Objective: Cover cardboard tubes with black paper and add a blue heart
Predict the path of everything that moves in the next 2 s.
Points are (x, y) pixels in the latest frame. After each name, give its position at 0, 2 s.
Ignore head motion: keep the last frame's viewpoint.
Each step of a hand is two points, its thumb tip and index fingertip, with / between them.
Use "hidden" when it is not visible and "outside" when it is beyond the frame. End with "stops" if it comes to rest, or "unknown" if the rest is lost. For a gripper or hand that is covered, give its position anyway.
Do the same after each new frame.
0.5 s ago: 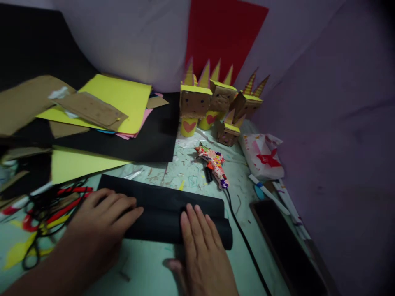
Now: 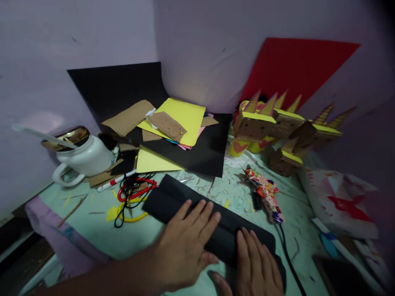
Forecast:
left hand: (217, 258)/(219, 216) (185, 223)/(198, 198)
right hand: (214, 266)/(236, 232) (215, 252)/(231, 224)

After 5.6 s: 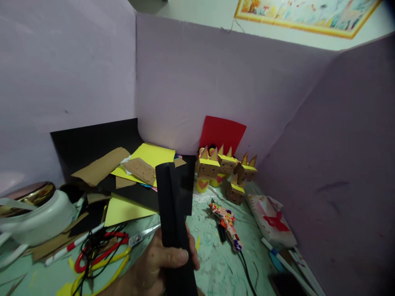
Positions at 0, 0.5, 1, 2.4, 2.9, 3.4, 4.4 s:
rolled black paper sheet: (174, 230) (168, 232) (159, 238) (178, 254) (184, 177) (204, 213) (178, 244)
left hand: (187, 256)/(189, 236) (177, 244)/(184, 227) (171, 227)/(171, 215) (171, 198)/(182, 210) unknown
right hand: (177, 259)/(180, 256) (149, 280)/(146, 266) outside (180, 279)/outside (188, 278)/(187, 255) (185, 287)/(188, 274) unknown

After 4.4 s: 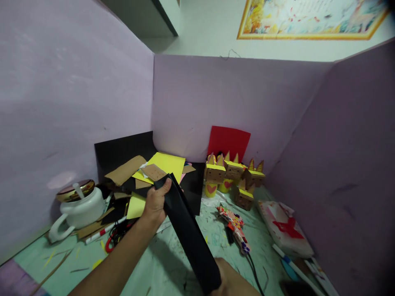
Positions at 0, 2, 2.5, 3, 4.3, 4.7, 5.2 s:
rolled black paper sheet: (187, 233) hidden (195, 217) (193, 212) (186, 225) (187, 223) (183, 215)

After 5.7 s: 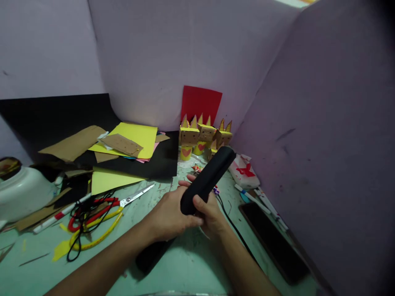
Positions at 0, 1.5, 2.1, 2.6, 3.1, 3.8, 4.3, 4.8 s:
rolled black paper sheet: (190, 202) (193, 199) (201, 196) (193, 190) (191, 196) (186, 190) (182, 179) (151, 179)
left hand: (200, 219)/(199, 197) (165, 223)/(159, 221) (172, 224)/(166, 223) (176, 212)/(171, 215) (175, 210)/(179, 206) (171, 199)/(178, 194) (170, 196)/(176, 186) (158, 181)/(158, 173)
right hand: (196, 197)/(190, 179) (254, 168)/(242, 170) (219, 177)/(216, 176) (192, 193)/(190, 181) (204, 194)/(188, 180) (194, 192)/(189, 182) (190, 220)/(175, 186) (178, 208)/(181, 193)

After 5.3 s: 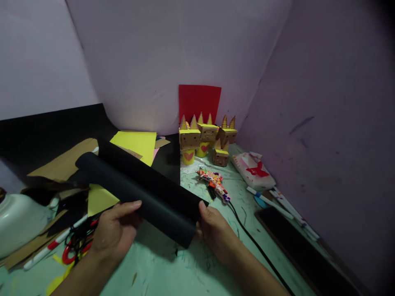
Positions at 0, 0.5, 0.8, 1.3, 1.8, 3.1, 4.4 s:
rolled black paper sheet: (145, 195) (140, 200) (140, 204) (162, 219) (191, 211) (163, 233) (155, 257)
red and yellow handled scissors: (80, 244) (80, 244) (80, 244) (80, 244) (80, 244) (64, 172) (87, 171)
right hand: (199, 200)/(195, 225) (201, 203)/(197, 229) (201, 207)/(194, 233) (186, 225)/(174, 227) unknown

